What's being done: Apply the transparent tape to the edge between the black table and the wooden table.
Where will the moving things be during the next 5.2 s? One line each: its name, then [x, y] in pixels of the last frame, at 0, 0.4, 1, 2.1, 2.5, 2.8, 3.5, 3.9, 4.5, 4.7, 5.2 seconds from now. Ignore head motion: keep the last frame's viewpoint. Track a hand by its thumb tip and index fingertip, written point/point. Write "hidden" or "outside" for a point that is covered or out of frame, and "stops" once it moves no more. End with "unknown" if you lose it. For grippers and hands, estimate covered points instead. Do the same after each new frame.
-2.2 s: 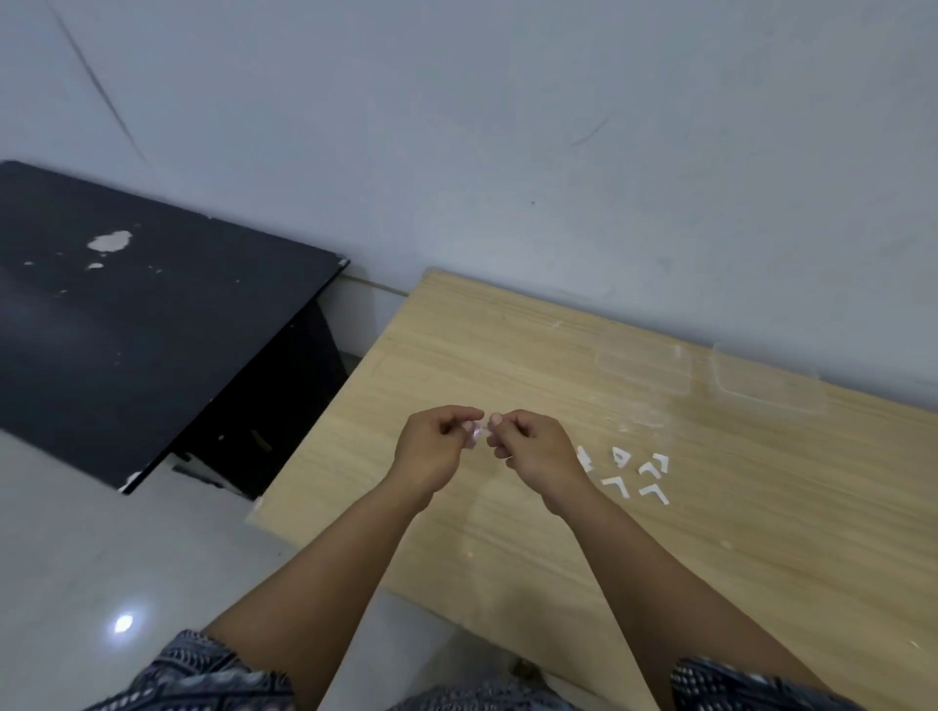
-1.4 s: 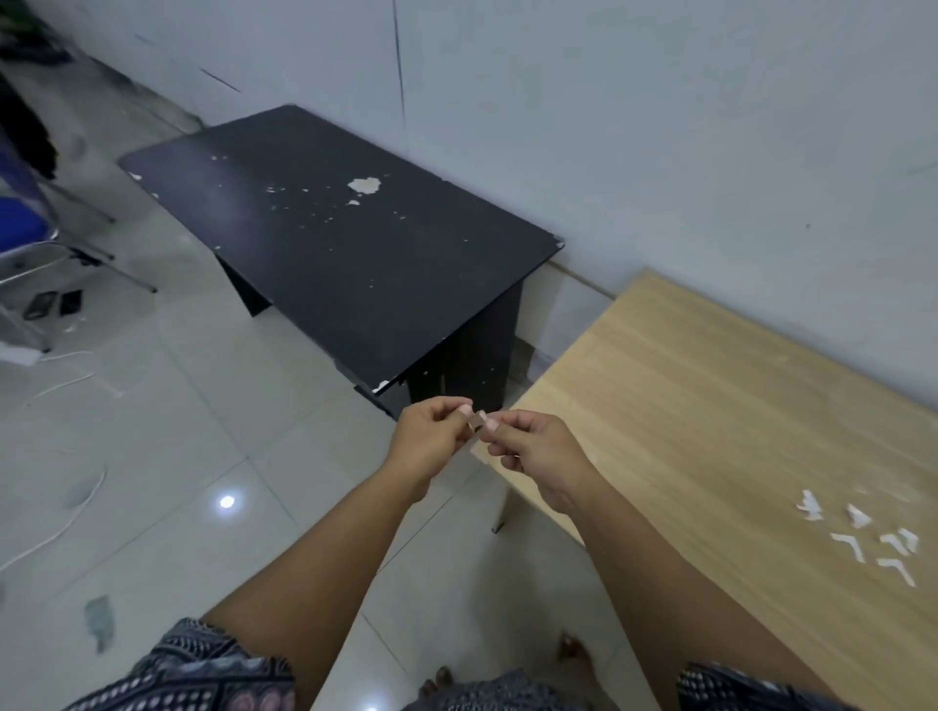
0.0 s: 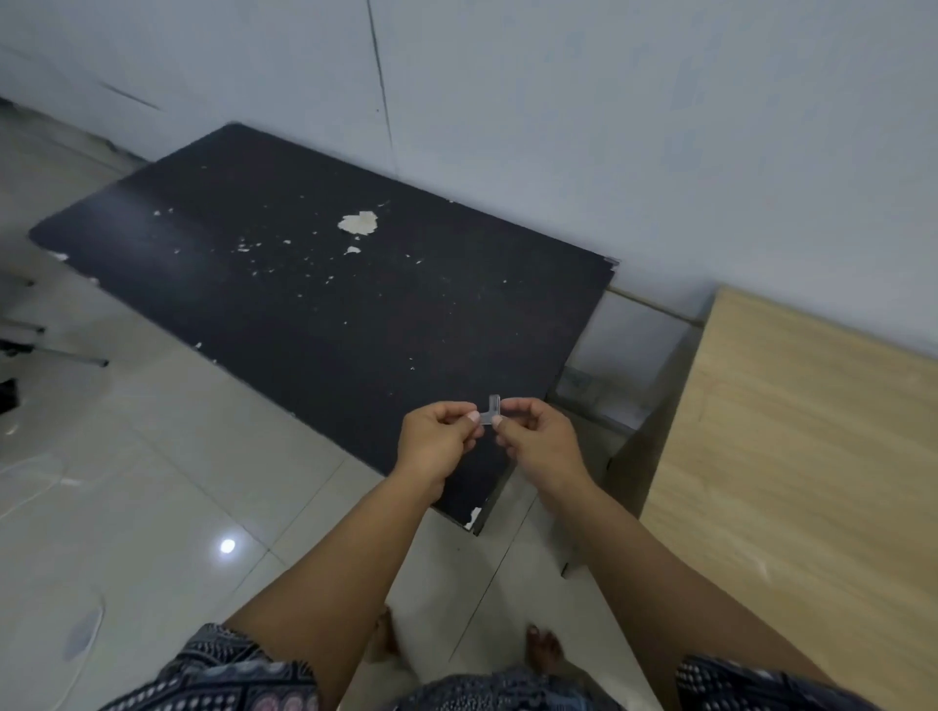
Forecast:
transparent L-shaped corner tape: [491, 413] [470, 414] [475, 512] [459, 519] [456, 522] [458, 523] [458, 518] [454, 524] [421, 535] [421, 535] hidden
left hand: [474, 416]/[476, 408] [459, 414]/[468, 404] [451, 488]/[468, 452] [452, 519]/[468, 472] [451, 524]/[457, 518] [447, 522]/[451, 516] [447, 519]/[451, 504] [443, 521]/[451, 509] [461, 476]/[496, 401] [485, 497]/[526, 413] [622, 658]/[681, 580]
right hand: [493, 417]/[497, 406] [489, 424]/[493, 415] [491, 521]/[499, 515] [470, 530]/[471, 526] [466, 533]/[473, 526] [462, 534]/[475, 528] [466, 531]/[482, 515] [464, 532]/[480, 517] [466, 468]/[550, 446] [498, 488]/[596, 479] [663, 708]/outside

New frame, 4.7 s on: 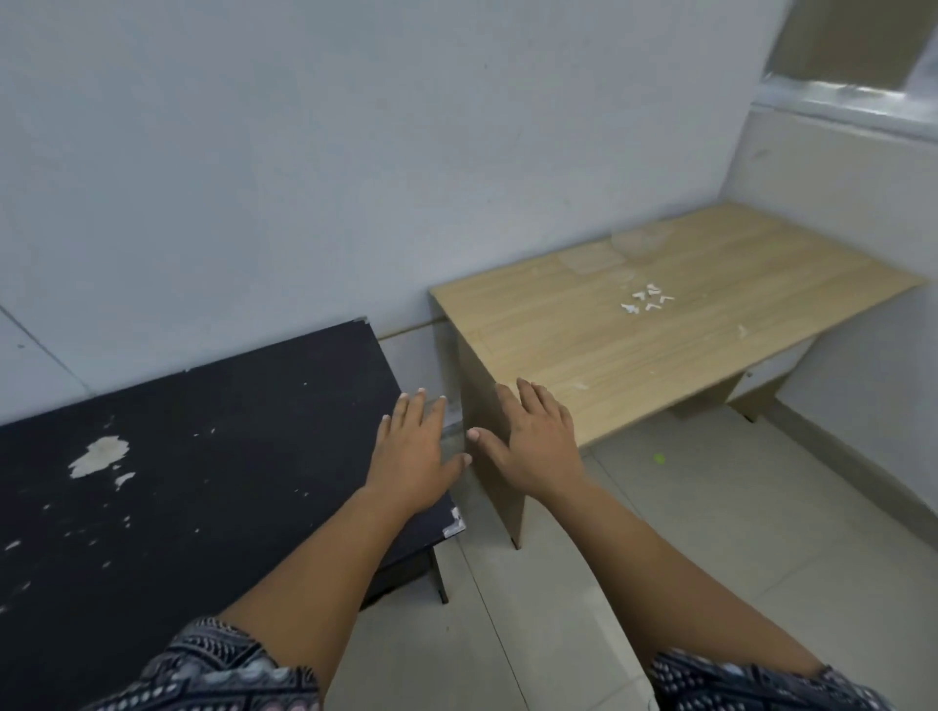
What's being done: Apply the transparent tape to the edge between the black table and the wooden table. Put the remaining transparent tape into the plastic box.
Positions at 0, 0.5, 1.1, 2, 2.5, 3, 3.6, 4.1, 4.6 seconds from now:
left hand: [467, 449]/[440, 390] [586, 432]/[568, 380] [692, 409]/[681, 381] [693, 317]/[686, 306] [693, 299]/[683, 293] [663, 293]/[655, 289] [630, 289]/[624, 285] [634, 279]/[627, 274] [647, 273]/[625, 264]
right hand: [473, 425]/[502, 379] [612, 415]/[632, 395] [732, 405]/[738, 399] [727, 317]/[730, 310] [723, 297]/[717, 287] [690, 294]/[672, 283] [661, 293]/[650, 292] [667, 282]/[663, 283] [652, 227]/[641, 227]

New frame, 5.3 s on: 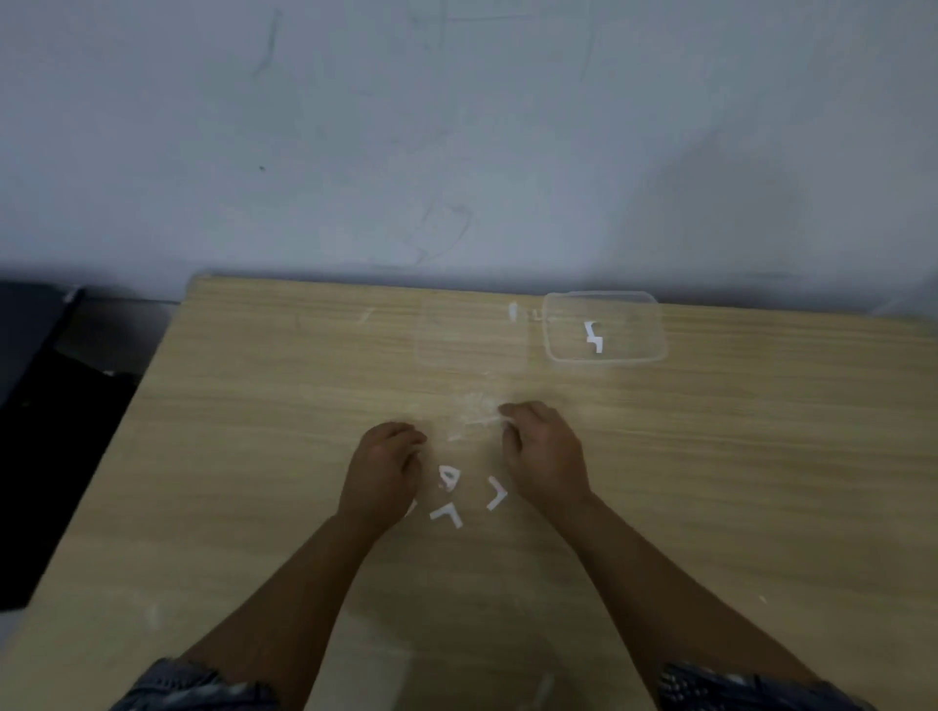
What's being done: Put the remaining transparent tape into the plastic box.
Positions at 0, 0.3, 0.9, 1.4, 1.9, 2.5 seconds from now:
white L-shaped tape piece: [498, 493] [449, 493] [471, 473] [583, 343] [576, 347] [576, 347]
white L-shaped tape piece: [447, 513] [408, 506] [499, 492] stops
folded white tape piece: [448, 476] [406, 491] [492, 466] stops
clump of white tape pieces: [412, 507] hidden hidden hidden [614, 317] [608, 321]
left hand: [410, 461]/[418, 447] [386, 504]/[391, 485] [410, 501]/[420, 489] [477, 462]/[490, 464] [477, 448]/[485, 438] [448, 464]/[460, 446]
right hand: [511, 429]/[503, 410] [432, 513]/[435, 464] [474, 479]/[474, 482] [594, 343]/[593, 343] [612, 343]/[603, 325] [482, 507]/[485, 451]

